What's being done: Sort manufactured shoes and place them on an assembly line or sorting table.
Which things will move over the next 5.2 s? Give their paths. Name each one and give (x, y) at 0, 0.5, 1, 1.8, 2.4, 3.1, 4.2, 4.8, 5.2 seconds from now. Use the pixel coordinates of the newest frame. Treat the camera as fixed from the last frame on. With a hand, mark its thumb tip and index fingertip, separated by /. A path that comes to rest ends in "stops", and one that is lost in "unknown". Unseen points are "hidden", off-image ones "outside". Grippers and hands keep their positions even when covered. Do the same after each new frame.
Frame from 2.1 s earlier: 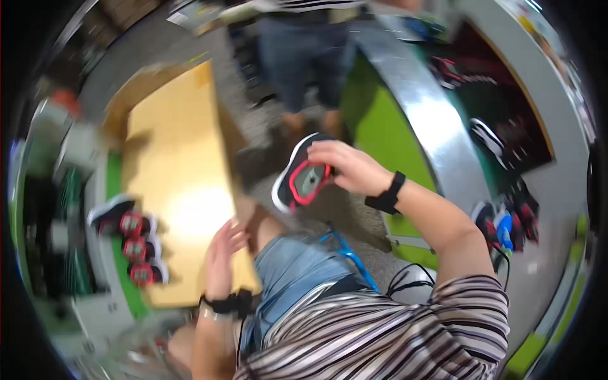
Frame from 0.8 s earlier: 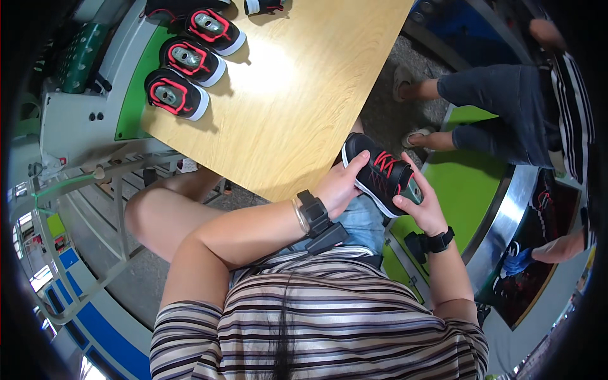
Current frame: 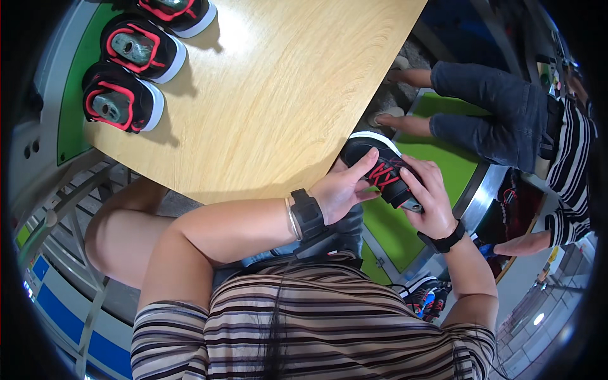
black sneaker with red laces: (382, 171) (394, 156) (361, 202) (288, 200) (377, 167) (405, 124) (402, 110) (404, 129) (399, 113)
left hand: (371, 149)/(379, 154) (367, 128)/(394, 143) (319, 216)/(328, 174) (224, 210)/(238, 184) (333, 191)/(336, 154) (372, 138)/(373, 128) (377, 146)/(379, 141) (366, 139)/(370, 131) (367, 135)/(370, 129)
right hand: (406, 199)/(400, 169) (430, 181)/(401, 157) (389, 212)/(380, 227) (336, 201)/(297, 219) (427, 223)/(435, 133) (429, 135)/(437, 112) (435, 113)/(418, 89) (431, 135)/(436, 119) (428, 114)/(427, 100)

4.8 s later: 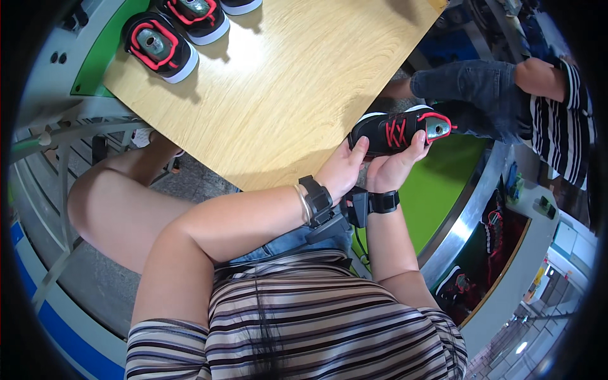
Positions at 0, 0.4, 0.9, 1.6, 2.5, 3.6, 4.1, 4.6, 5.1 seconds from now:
black sneaker with red laces: (401, 131) (398, 120) (391, 122) (291, 79) (276, 132) (261, 121) (234, 136) hidden hidden
black sneaker with red laces: hidden hidden hidden hidden hidden (274, 16) (299, 64) (359, 15) hidden
left hand: (366, 136)/(369, 134) (367, 133)/(369, 132) (345, 127)/(343, 96) (278, 115)/(255, 73) (227, 125)/(232, 89) (197, 84)/(192, 69) (273, 180)/(216, 112) unknown
right hand: (425, 134)/(429, 127) (422, 117)/(422, 111) (421, 141)/(418, 112) (300, 101)/(325, 57) (332, 119)/(316, 102) (311, 105)/(297, 104) (309, 133)/(305, 58) (379, 28)/(386, 14) unknown

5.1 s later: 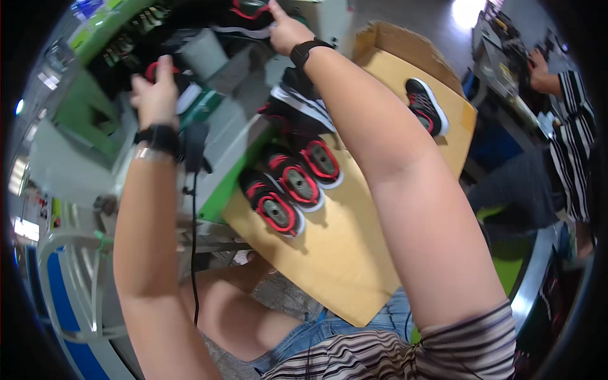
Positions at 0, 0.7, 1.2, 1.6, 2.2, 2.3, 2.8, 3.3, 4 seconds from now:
black sneaker with red laces: (173, 84) (155, 73) (155, 73) (155, 73) (155, 73) (155, 73) hidden hidden hidden
black sneaker with red laces: (242, 17) (228, 17) (228, 17) (228, 17) (228, 17) (228, 17) hidden hidden hidden
black sneaker with red laces: (381, 133) (381, 133) (391, 125) (390, 163) (161, 106) (176, 99) (164, 89) (156, 85) (156, 85)
black sneaker with red laces: (427, 106) (427, 106) (448, 147) (450, 150) (283, 17) (254, 19) hidden hidden hidden
black sneaker with red laces: hidden (342, 70) (342, 70) (342, 70) (342, 70) (342, 70) (351, 72) (367, 195) (356, 210)
black sneaker with red laces: (345, 102) (345, 102) (345, 102) (345, 102) (345, 102) (345, 102) (345, 102) (345, 102) (413, 168)
left hand: (167, 53)/(137, 77) (351, 194)/(349, 151) (372, 154)/(384, 103) (404, 179)/(381, 139) (163, 83)/(152, 80) (176, 76)/(162, 73) (160, 62)/(156, 63) (233, 66)/(170, 64) (364, 229)/(329, 189)
right hand: (264, 31)/(277, 16) (441, 178)/(449, 156) (430, 180)/(450, 148) (446, 167)/(465, 148) (293, 12)/outside (273, 22)/outside (348, 53)/(362, 52) (391, 210)/(390, 169) (421, 192)/(430, 169)

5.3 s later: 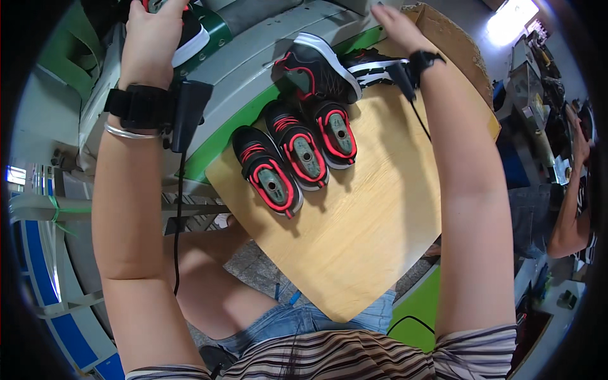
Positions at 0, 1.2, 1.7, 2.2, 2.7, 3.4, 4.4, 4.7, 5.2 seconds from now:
black sneaker with red laces: (186, 34) (141, 9) stops
black sneaker with red laces: (318, 69) (272, 161) (323, 241) (333, 252) (339, 264) stops
black sneaker with red laces: (373, 68) (386, 105) (386, 223) (375, 253) (383, 254) stops
black sneaker with red laces: hidden hidden hidden (449, 122) (449, 122) (419, 174) (411, 185) (427, 178) (440, 248)
left hand: outside (239, 180)/(255, 149) (339, 273)/(295, 233) (339, 274)/(308, 233) (300, 258)/(289, 224) (304, 257)/(300, 225) (416, 146)/(419, 133) (408, 134)/(406, 128) (429, 203)/(431, 181)
right hand: (366, 12)/(373, 5) (403, 70)/(394, 79) (378, 238)/(403, 186) (375, 263)/(387, 221) (399, 124)/(420, 84) (442, 137)/(437, 120) (418, 151)/(424, 119) (449, 148)/(446, 123) (480, 203)/(454, 189)

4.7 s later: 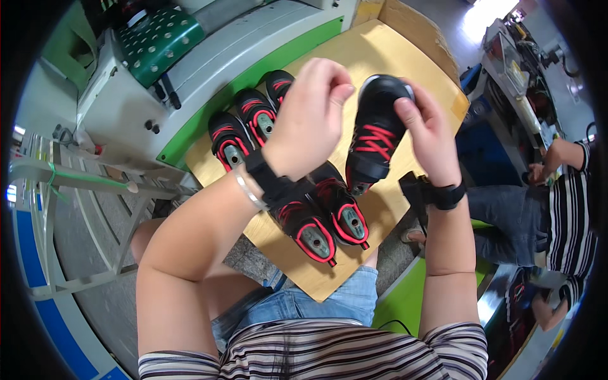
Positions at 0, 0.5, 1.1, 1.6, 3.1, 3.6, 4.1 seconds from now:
black sneaker with red laces: (377, 135) (406, 206) (353, 215) (352, 213) (347, 213) (344, 213) (340, 216)
left hand: (347, 92)/(345, 87) (381, 156)/(383, 139) (314, 184)/(316, 168) (303, 169)/(310, 166) (291, 177)/(293, 171) (295, 181)/(297, 174) (308, 148)/(310, 143)
right hand: (393, 103)/(391, 85) (440, 155)/(412, 148) (366, 258)/(389, 200) (364, 251)/(384, 194) (359, 254)/(375, 201) stops

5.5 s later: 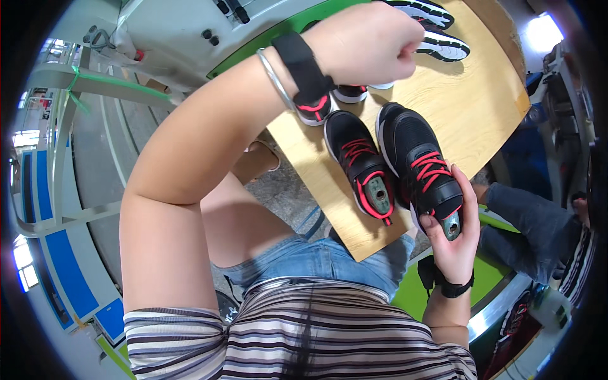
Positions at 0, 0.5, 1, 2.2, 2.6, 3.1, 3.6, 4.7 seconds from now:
black sneaker with red laces: (421, 169) (437, 170) (434, 171) (453, 186) (445, 263) (428, 262) (430, 261) (434, 278)
left hand: (407, 59)/(400, 53) (406, 106)/(405, 113) (404, 110)/(399, 114) (427, 168)/(432, 131) (454, 249)/(452, 255) (429, 240)/(432, 253) (429, 241)/(433, 254) (429, 245)/(431, 237)
right hand: (426, 217)/(454, 168) (445, 215)/(464, 167) (438, 216)/(462, 167) (456, 231)/(470, 182) (447, 288)/(459, 258) (434, 279)/(446, 255) (433, 281)/(448, 256) (437, 300)/(449, 263)

